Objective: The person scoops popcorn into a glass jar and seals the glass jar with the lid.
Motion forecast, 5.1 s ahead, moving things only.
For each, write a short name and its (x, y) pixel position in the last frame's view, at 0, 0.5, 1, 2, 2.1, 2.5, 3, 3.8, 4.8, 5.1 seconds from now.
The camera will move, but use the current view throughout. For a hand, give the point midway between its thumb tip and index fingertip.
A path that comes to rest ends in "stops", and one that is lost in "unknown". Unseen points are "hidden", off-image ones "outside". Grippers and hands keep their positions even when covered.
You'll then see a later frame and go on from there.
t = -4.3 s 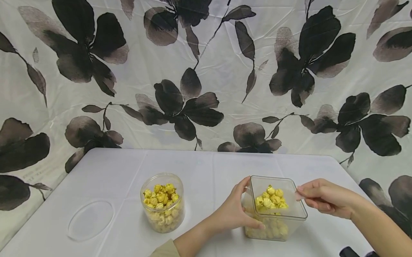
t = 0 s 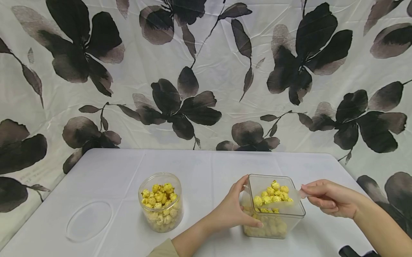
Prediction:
translucent plastic scoop: (281, 197) (282, 194) (285, 191) (283, 185) (283, 184) (281, 180) (276, 174) (257, 166) (226, 163) (210, 167)
right hand: (294, 191) (297, 188) (301, 186) (301, 180) (301, 179) (299, 176) (294, 171) (275, 162) (243, 159) (228, 162)

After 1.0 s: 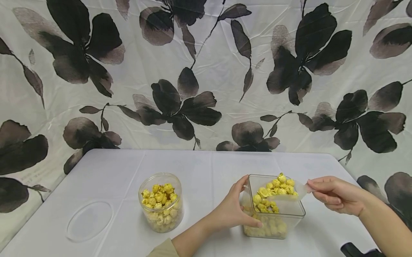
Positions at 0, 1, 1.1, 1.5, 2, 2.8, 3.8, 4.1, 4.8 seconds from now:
translucent plastic scoop: (285, 191) (283, 185) (283, 184) (280, 180) (275, 174) (256, 166) (226, 164) (210, 167) (176, 185)
right hand: (300, 186) (301, 180) (301, 179) (299, 176) (293, 171) (275, 162) (243, 159) (228, 162) (190, 173)

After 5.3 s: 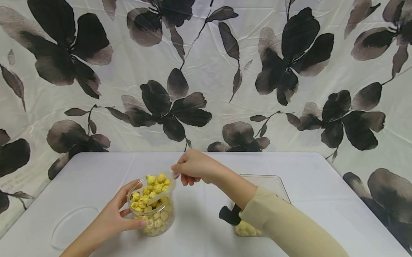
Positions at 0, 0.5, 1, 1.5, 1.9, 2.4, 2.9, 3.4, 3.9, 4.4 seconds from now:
translucent plastic scoop: (160, 190) (159, 187) (163, 181) (164, 176) (163, 174) (166, 166) (204, 157) (255, 169) (261, 188) (256, 197)
right hand: (168, 174) (165, 171) (168, 166) (169, 163) (168, 164) (174, 157) (215, 150) (264, 160) (271, 174) (258, 189)

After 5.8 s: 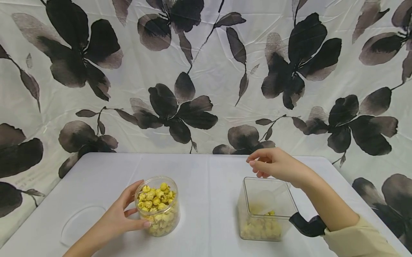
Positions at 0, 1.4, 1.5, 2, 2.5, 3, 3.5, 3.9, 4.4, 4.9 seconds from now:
clear round lid: (84, 226) (84, 226) (84, 226) (84, 226) (84, 223) (95, 206) (102, 197) (103, 193) (105, 191) (125, 181)
left hand: (143, 197) (91, 203) (89, 204) (79, 211) (79, 214) (94, 199) (104, 193) (103, 192) (107, 190) (128, 177)
right hand: (242, 163) (168, 193) (166, 195) (160, 197) stops

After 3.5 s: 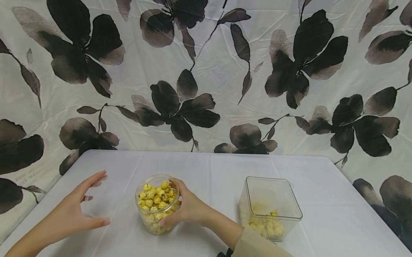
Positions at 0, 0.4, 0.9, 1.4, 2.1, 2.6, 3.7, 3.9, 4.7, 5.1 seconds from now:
clear round lid: (104, 196) (105, 192) (107, 189) (128, 179) (156, 191) (158, 194) stops
left hand: (105, 192) (104, 190) (108, 188) (129, 176) (164, 189) (166, 193) (153, 191) (153, 192) (158, 191) (155, 195)

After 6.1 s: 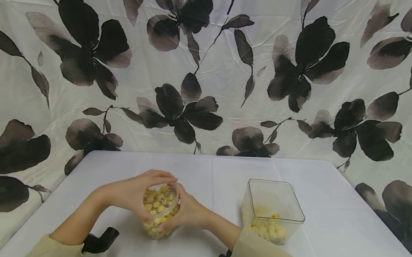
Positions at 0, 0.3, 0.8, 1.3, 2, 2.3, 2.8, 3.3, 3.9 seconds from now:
left hand: (162, 198) (156, 187) (157, 197) (155, 192) (157, 193) (159, 192) (161, 197) (154, 193) (159, 196)

